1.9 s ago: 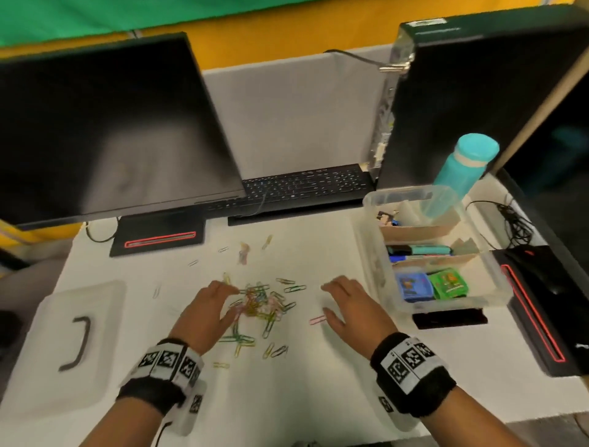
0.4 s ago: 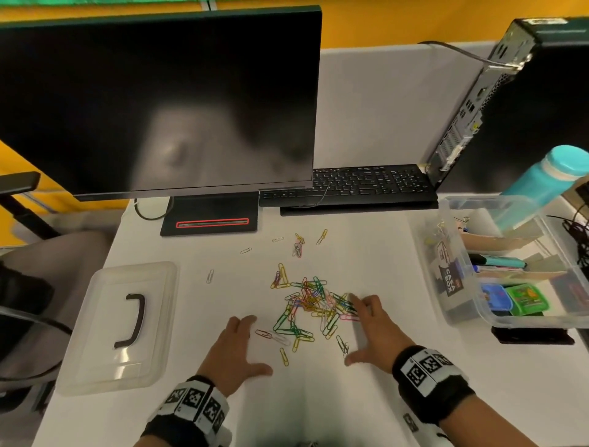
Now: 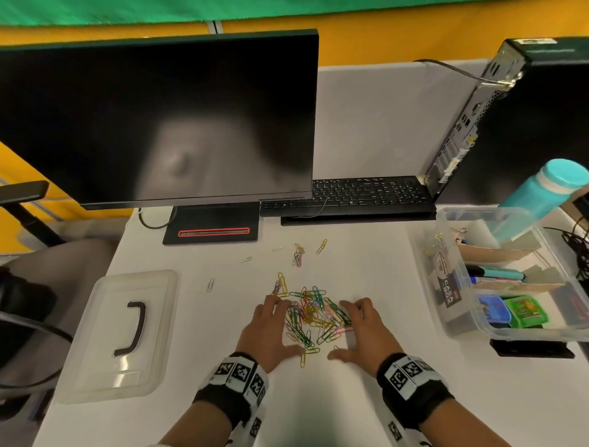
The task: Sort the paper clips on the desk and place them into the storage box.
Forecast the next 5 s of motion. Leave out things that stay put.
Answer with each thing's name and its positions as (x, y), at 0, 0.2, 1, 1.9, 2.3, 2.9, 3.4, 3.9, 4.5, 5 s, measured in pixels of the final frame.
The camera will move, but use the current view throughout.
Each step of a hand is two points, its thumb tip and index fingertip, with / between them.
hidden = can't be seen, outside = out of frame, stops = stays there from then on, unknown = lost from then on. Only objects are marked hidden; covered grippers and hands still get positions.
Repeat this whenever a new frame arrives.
colorful paper clips: (313, 318) (311, 317) (310, 309) (359, 294) (378, 295) (417, 252) (534, 213) (417, 263) (308, 311) (308, 311)
left hand: (305, 346)/(290, 301) (308, 346)/(295, 296) (300, 322)/(291, 313) (356, 302)/(345, 298) (377, 305)/(365, 302) (421, 262)/(412, 257) (532, 220)/(529, 208) (501, 215)/(504, 216) (254, 301)/(248, 276) (259, 297)/(253, 267)
right hand: (325, 355)/(341, 300) (314, 351)/(330, 297) (337, 317)/(333, 306) (470, 249)/(472, 251) (517, 216)/(521, 213) (539, 240)/(536, 230) (544, 283)/(564, 259) (548, 284)/(566, 260) (354, 287)/(350, 261) (299, 265)/(292, 246)

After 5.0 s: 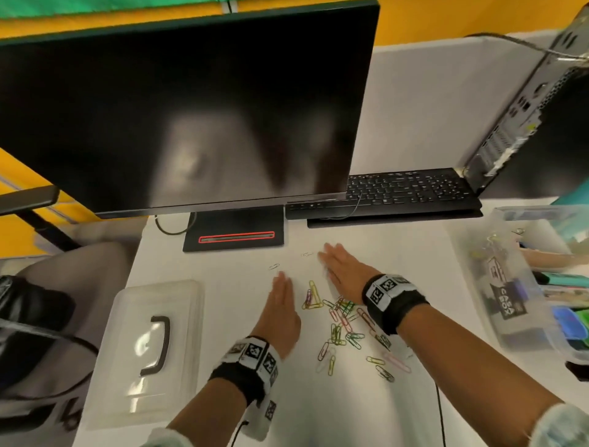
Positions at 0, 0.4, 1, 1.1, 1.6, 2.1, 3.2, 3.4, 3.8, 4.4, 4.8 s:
colorful paper clips: (343, 323) (335, 328) (353, 309) (355, 312) (335, 331) (335, 331) (345, 324) (346, 315) (346, 313) (435, 275) (588, 220)
left hand: (291, 308)/(282, 275) (292, 285)/(287, 256) (283, 279)/(298, 250) (285, 289)/(290, 263) (277, 298)/(280, 291) (282, 298)/(285, 296) (345, 349)/(335, 306) (344, 328)/(339, 310) (335, 317)/(335, 313) (366, 307)/(366, 302) (414, 309)/(415, 304)
right hand: (331, 272)/(322, 251) (309, 293)/(321, 256) (309, 299)/(309, 277) (322, 302)/(308, 287) (327, 290)/(327, 293) (354, 293)/(362, 313) (347, 340)/(372, 317) (345, 322)/(365, 307) (355, 326)/(356, 310) (465, 291)/(472, 302) outside

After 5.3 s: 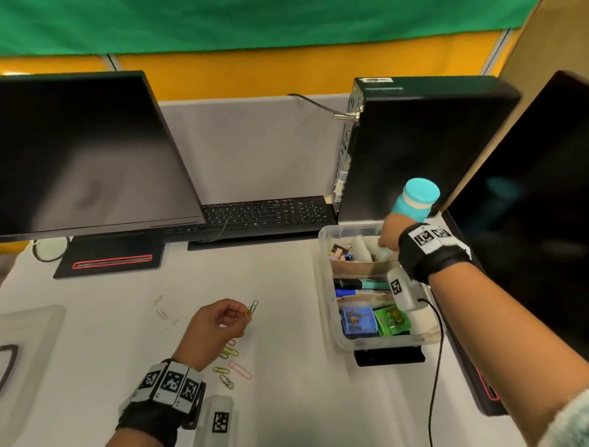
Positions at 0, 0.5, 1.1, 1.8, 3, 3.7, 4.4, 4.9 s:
colorful paper clips: (230, 364) (230, 364) (230, 364) (230, 364) (220, 350) (216, 352) (213, 345) (212, 344)
left hand: (247, 320)/(247, 315) (368, 244)/(368, 240) (392, 247)/(392, 244) (132, 356)/(137, 330) (193, 363)/(185, 314) (180, 377)/(183, 323) (193, 346)/(198, 334) (187, 350)/(193, 337)
right hand: (379, 240)/(386, 236) (390, 293)/(416, 270) (394, 295)/(417, 271) (235, 344)/(239, 311) (209, 380)/(224, 340) (223, 387)/(232, 343) (214, 350)/(219, 340) (221, 345)/(220, 344)

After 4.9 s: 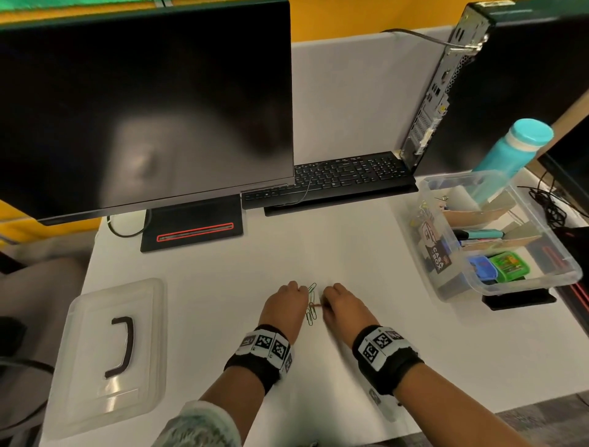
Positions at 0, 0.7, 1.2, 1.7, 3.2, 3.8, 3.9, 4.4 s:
colorful paper clips: (313, 304) (304, 310) (306, 307) (305, 296) (310, 331) (324, 319) (335, 309) (340, 316)
left hand: (295, 311)/(298, 298) (262, 298)/(268, 289) (285, 310)/(279, 306) (285, 307)/(284, 306) (303, 304)/(291, 296) (295, 304)/(291, 298) (297, 303)/(293, 302) (280, 271)/(282, 285)
right hand: (328, 304)/(324, 303) (344, 286)/(344, 304) (318, 302)/(340, 301) (321, 316)/(322, 305) (308, 345)/(307, 320) (322, 323)/(328, 321) (336, 311)/(336, 320) (337, 305)/(324, 310)

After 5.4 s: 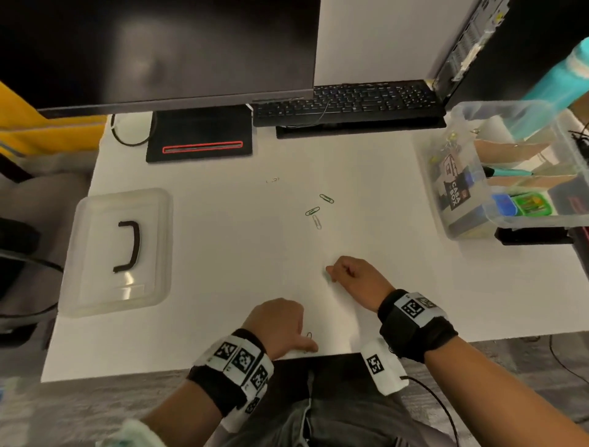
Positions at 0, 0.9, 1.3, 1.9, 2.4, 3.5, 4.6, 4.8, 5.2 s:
colorful paper clips: (329, 273) (318, 208) (326, 212) (316, 205) (326, 196) (369, 193) hidden hidden hidden
left hand: (320, 342)/(295, 329) (278, 237)/(272, 245) (271, 188)/(273, 197) (269, 181)/(268, 176) (276, 186)/(271, 186) (305, 209)/(302, 219) (392, 198)/(382, 209) (453, 141)/(446, 151) (547, 113)/(531, 111)
right hand: (329, 266)/(337, 282) (314, 214)/(322, 213) (327, 206)/(326, 210) (318, 210)/(312, 205) (320, 211)/(324, 212) (371, 191)/(374, 194) (525, 118)/(517, 116) (568, 135)/(559, 118) (543, 170)/(561, 143)

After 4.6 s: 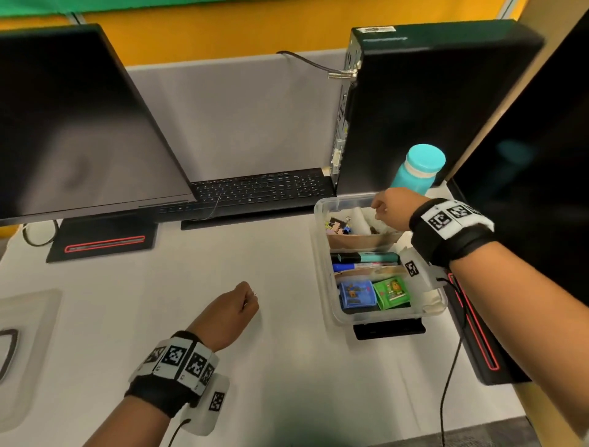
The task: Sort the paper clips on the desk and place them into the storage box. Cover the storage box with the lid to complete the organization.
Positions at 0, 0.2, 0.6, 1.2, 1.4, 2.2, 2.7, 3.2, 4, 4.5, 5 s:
clear plastic lid with black handle: (18, 355) (18, 355) (18, 355) (18, 355) (18, 355) (18, 355) (27, 356) (82, 289) (342, 253) (369, 253) (366, 250)
left hand: (256, 296)/(247, 308) (286, 249)/(281, 259) (387, 211)/(382, 207) (390, 222)/(380, 214) (356, 218)/(346, 219) outside outside outside/(15, 288) (301, 268)/(294, 227) (337, 257)/(326, 230) (354, 358)/(379, 310)
right hand: (377, 213)/(376, 209) (395, 236)/(394, 217) (386, 265)/(405, 236) (390, 267)/(405, 240) (392, 270)/(399, 245) (130, 341)/(127, 313) (18, 365)/(61, 325) (98, 288)/(105, 249) (356, 268)/(398, 215) (386, 267)/(419, 224) (390, 254)/(407, 219)

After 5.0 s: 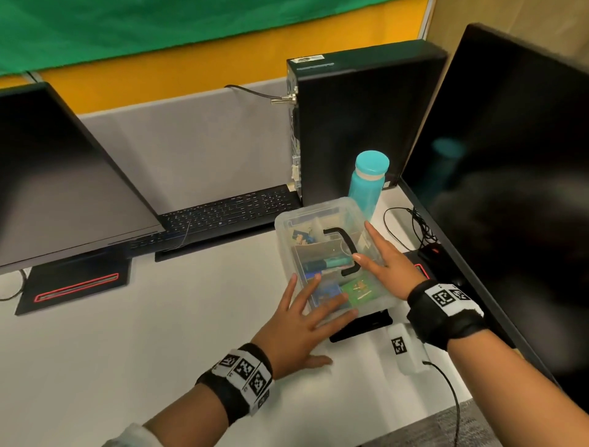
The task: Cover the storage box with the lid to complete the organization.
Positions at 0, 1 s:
left hand: (332, 358)/(348, 308) (314, 255)/(300, 229)
right hand: (351, 254)/(364, 220) (339, 271)/(361, 229)

